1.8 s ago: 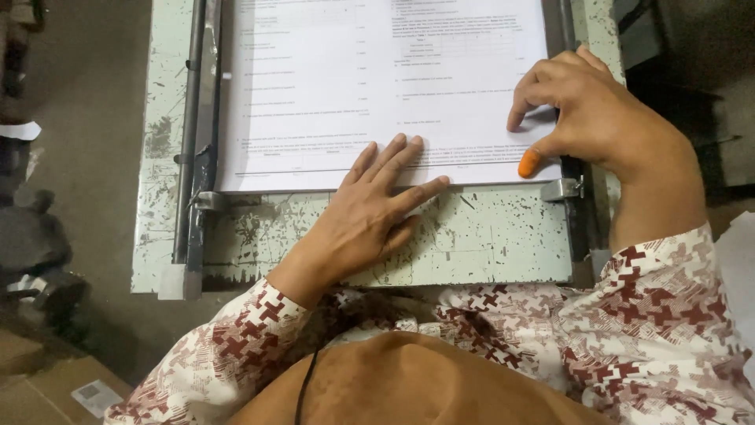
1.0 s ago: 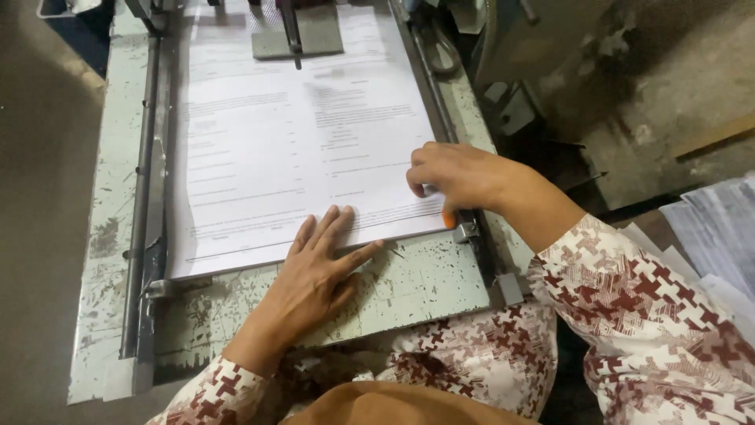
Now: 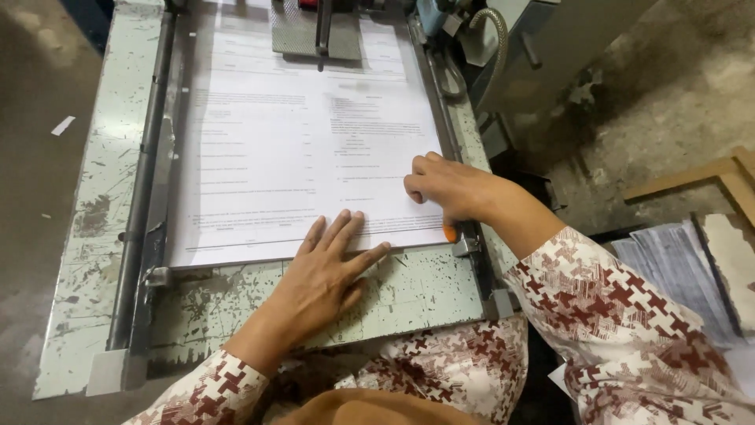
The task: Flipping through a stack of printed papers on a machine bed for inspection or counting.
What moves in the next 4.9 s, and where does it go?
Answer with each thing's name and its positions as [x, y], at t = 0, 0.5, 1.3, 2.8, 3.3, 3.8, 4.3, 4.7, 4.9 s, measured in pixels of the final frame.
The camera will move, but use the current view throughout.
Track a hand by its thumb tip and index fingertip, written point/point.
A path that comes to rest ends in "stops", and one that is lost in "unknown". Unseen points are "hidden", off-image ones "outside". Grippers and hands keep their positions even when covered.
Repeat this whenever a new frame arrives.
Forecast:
left hand: [365, 282]/[388, 244] [368, 283]/[389, 246] [370, 284]/[392, 251] [369, 283]/[393, 248] [372, 283]/[393, 251] [366, 286]/[388, 251] [369, 278]/[369, 235] [340, 259]/[369, 241] [342, 264]/[369, 243]
right hand: [454, 234]/[427, 205] [459, 236]/[431, 205] [458, 230]/[436, 209] [452, 231]/[434, 205] [451, 226]/[439, 205] [452, 237]/[434, 205] [434, 237]/[432, 204] [426, 247]/[428, 221] [427, 249]/[427, 221]

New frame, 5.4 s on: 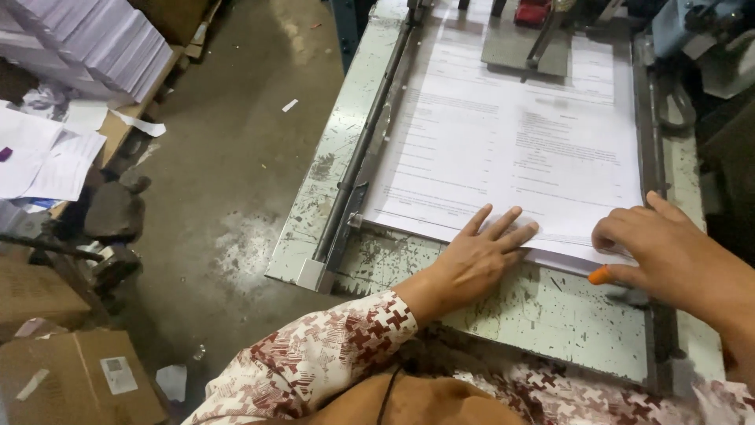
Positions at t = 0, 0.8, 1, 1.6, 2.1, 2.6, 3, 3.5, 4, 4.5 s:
stack of printed white paper sheets: [510, 135] [510, 134] [506, 139] [513, 131] [520, 142] stops
left hand: [502, 257]/[531, 252] [500, 257]/[535, 244] [514, 270]/[532, 250] [500, 261]/[536, 236] [493, 270]/[537, 246] [520, 291]/[562, 269] [519, 287]/[542, 259] [519, 279]/[564, 266] [535, 284]/[557, 254] [534, 289]/[557, 261]
right hand: [591, 280]/[606, 257] [551, 293]/[534, 253] [525, 309]/[522, 277] [531, 298]/[533, 269] [633, 280]/[707, 254] [621, 272]/[688, 246] [623, 278]/[690, 249] [609, 266]/[693, 245] [617, 273]/[689, 247] [606, 264]/[692, 248]

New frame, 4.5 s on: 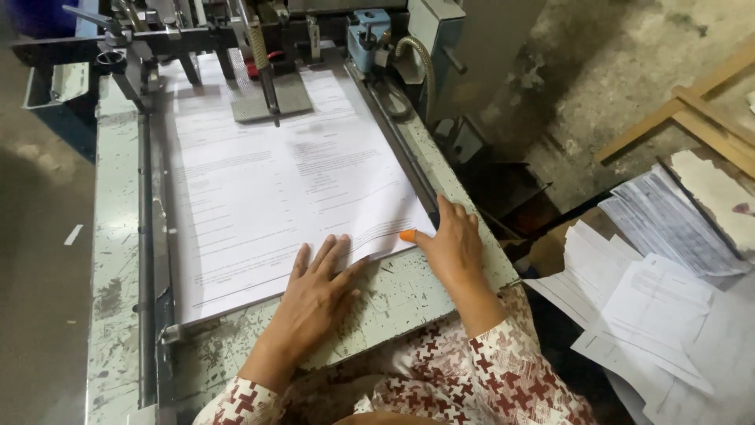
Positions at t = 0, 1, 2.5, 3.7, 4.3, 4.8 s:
right hand: [403, 234]/[443, 193] [415, 239]/[443, 199] stops

